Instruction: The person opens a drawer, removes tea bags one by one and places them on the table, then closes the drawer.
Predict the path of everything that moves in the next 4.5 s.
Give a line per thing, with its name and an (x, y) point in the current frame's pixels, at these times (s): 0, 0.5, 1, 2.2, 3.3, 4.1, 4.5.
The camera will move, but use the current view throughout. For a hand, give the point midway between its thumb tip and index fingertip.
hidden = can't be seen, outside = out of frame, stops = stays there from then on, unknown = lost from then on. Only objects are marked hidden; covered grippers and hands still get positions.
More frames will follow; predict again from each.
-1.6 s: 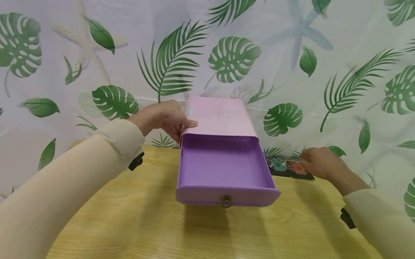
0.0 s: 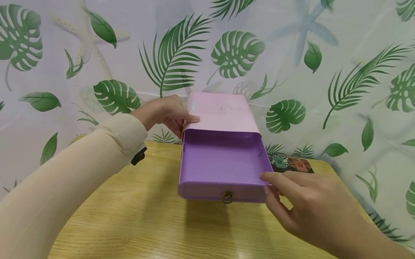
purple drawer with metal ring pull: (228, 170) (228, 170) (228, 170) (227, 169) (225, 162) (225, 159) (225, 159)
right hand: (268, 181) (237, 210) (233, 210) (233, 205) (231, 191) (230, 186) (230, 186)

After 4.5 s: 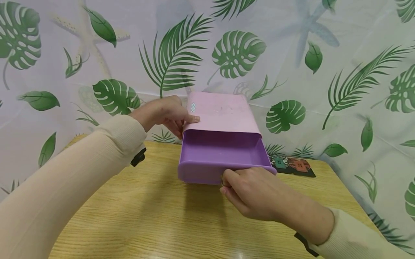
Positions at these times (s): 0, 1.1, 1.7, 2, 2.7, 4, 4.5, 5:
purple drawer with metal ring pull: (226, 159) (225, 157) (225, 154) (224, 152) (224, 149) (224, 146) (224, 145) (223, 141)
right hand: (231, 186) (232, 179) (231, 174) (230, 170) (229, 165) (228, 157) (227, 155) (226, 151)

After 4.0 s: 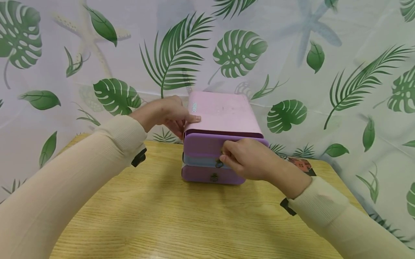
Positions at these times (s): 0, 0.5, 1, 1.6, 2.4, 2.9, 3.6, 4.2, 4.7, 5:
purple drawer with metal ring pull: (225, 146) (225, 144) (224, 141) stops
left hand: (203, 123) (203, 123) (203, 123) (202, 123) (190, 135) (194, 148) stops
right hand: (229, 157) (228, 155) (227, 151) (226, 148) (228, 149) (230, 154) (226, 169) stops

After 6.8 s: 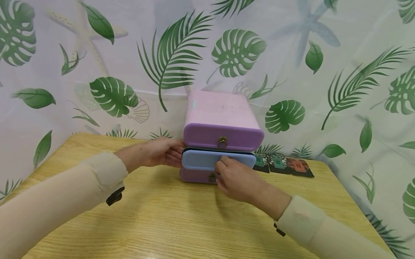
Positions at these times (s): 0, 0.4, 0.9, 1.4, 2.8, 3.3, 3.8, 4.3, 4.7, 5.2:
blue drawer with metal ring pull: (219, 160) (218, 161) (219, 162) (218, 163) (218, 167) (219, 168) (219, 169) (219, 171) stops
right hand: (224, 173) (224, 174) (224, 176) (224, 179) (225, 186) (225, 188) (226, 190) (225, 193) (225, 195) (225, 197)

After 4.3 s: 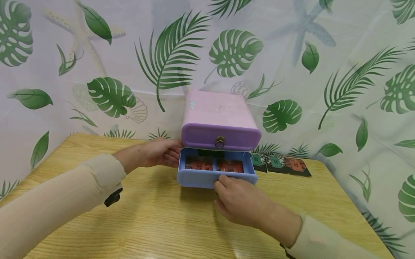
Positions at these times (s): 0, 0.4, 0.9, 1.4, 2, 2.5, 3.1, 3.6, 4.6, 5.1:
blue drawer with metal ring pull: (217, 170) (217, 172) (217, 173) (217, 175) (217, 177) (217, 180) stops
right hand: (223, 192) (223, 195) (223, 196) (223, 199) (222, 205) (223, 210) (223, 214) (223, 215) (237, 175) (236, 178)

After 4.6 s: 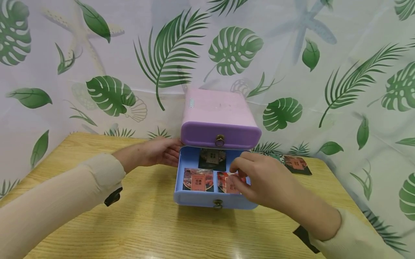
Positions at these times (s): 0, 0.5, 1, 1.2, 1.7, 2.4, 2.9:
red and black tea bag: (228, 183) (228, 183) (228, 183) (227, 183) (228, 184) (231, 183) (235, 178)
right hand: (237, 174) (236, 177) (235, 179) (235, 179) (233, 182) (231, 181) (239, 172)

